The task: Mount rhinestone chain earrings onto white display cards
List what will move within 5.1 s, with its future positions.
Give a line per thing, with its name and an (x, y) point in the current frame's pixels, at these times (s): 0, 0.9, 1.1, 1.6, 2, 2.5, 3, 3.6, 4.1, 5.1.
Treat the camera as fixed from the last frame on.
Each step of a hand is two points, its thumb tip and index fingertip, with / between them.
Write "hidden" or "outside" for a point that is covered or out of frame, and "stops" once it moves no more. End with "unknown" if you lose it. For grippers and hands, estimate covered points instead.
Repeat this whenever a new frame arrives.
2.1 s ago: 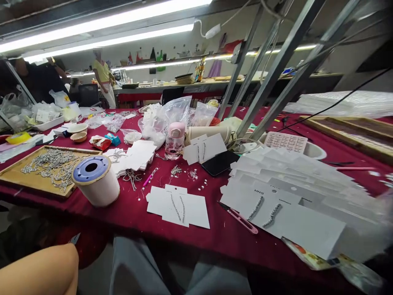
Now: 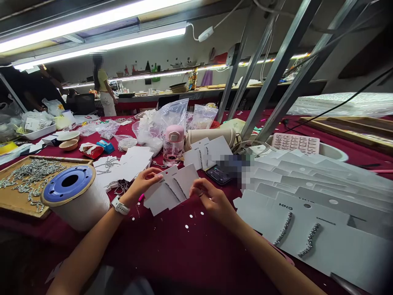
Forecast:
white display card with rhinestone earrings: (172, 188) (177, 181) (176, 178) (180, 173) (184, 182) (183, 182) (186, 186) (178, 177) (183, 181) (185, 190)
left hand: (164, 176)/(163, 174) (161, 173)/(163, 172) (160, 174)/(161, 171) (164, 178)/(163, 168) (169, 182)/(168, 176) (169, 183)/(168, 176) (177, 192)/(179, 184) (163, 176)/(165, 175) (174, 188)/(173, 177) (178, 195)/(177, 187)
right hand: (193, 189)/(192, 190) (197, 231)/(184, 226) (194, 178)/(190, 179) (187, 188)/(182, 189) (193, 182)/(194, 191) (192, 182)/(201, 192) (187, 180)/(188, 182) (198, 177)/(194, 172) (196, 186)/(187, 185) (188, 193)/(186, 197)

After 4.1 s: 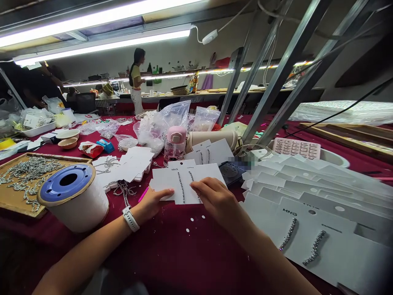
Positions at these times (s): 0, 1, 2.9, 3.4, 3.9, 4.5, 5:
white display card with rhinestone earrings: (186, 183) (187, 193) hidden (189, 186) (185, 183) (193, 187) (194, 188)
left hand: (176, 190)/(175, 179) (180, 197)/(179, 189) unknown
right hand: (199, 189)/(190, 188) (190, 196)/(188, 199) unknown

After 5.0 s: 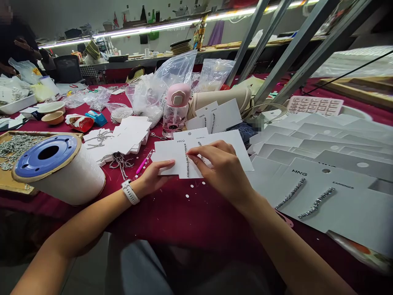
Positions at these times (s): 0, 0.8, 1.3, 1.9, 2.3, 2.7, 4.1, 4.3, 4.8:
white display card with rhinestone earrings: (195, 154) (193, 154) (193, 154) (193, 156) (191, 156) (190, 156) (182, 151) (181, 149) (183, 152)
left hand: (175, 162)/(176, 157) (174, 162)/(175, 158) (173, 161)/(177, 156) (175, 163)/(179, 159) (174, 162)/(177, 158) (174, 162)/(178, 159) (155, 143)/(167, 145) (154, 154)/(169, 145) (178, 165)/(179, 153)
right hand: (192, 155)/(187, 156) (188, 159)/(186, 159) (188, 160)/(184, 153) (189, 159)/(187, 160) (192, 162)/(190, 163) (193, 163)/(190, 164) (194, 159)/(182, 156) stops

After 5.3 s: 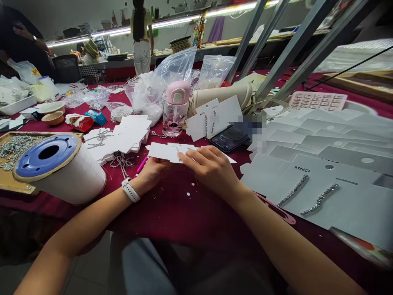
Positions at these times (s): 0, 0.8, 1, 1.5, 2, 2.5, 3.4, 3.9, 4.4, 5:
white display card with rhinestone earrings: (184, 153) (181, 155) (181, 154) (179, 153) (176, 155) (181, 152) (188, 150) (187, 150) (176, 160) (176, 155)
left hand: (179, 163)/(175, 151) (177, 162)/(175, 154) (178, 162)/(176, 153) (177, 164)/(178, 158) (180, 166)/(181, 163) (178, 164)/(177, 157) unknown
right hand: (189, 157)/(180, 156) (186, 159)/(177, 157) (187, 159)/(178, 157) (187, 158)/(180, 153) (184, 159)/(179, 155) (188, 161)/(180, 158) (183, 171)/(182, 179) (183, 176)/(184, 185) (178, 173)/(176, 172) (186, 152)/(184, 147)

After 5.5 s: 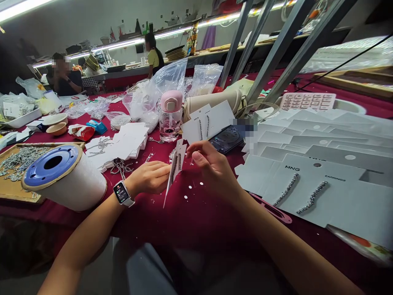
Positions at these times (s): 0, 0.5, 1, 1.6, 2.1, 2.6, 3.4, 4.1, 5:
white display card with rhinestone earrings: (176, 168) (205, 184) (198, 192) (183, 188) stops
left hand: (170, 178)/(170, 181) (188, 189)/(188, 184) (183, 197)/(175, 201) (183, 189)/(180, 194) (189, 197)/(185, 191) (191, 192)/(185, 193) stops
right hand: (192, 153)/(187, 154) (206, 210)/(240, 183) (215, 203)/(203, 188) (186, 191)/(186, 195) (189, 192)/(188, 195) (189, 189)/(189, 191) (193, 187)/(191, 191) (193, 182)/(194, 183) (192, 187)/(190, 183)

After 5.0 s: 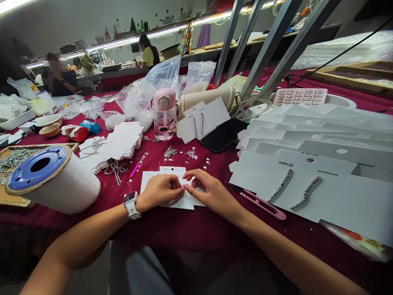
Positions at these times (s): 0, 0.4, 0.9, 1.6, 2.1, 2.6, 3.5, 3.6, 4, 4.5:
left hand: (184, 189)/(179, 193) (183, 189)/(178, 192) (184, 188)/(181, 189) (182, 187)/(178, 190) (183, 188)/(178, 190) (184, 187)/(180, 190) (174, 190)/(172, 193) (173, 190)/(171, 193) (172, 189)/(170, 195) (184, 191)/(183, 191)
right hand: (185, 185)/(183, 182) (185, 187)/(182, 188) (185, 186)/(185, 188) (184, 192)/(181, 187) (184, 190)/(180, 191) (182, 192)/(182, 194) (186, 191)/(188, 195) (188, 192)/(189, 196) (191, 193)/(191, 197) (188, 188)/(187, 193)

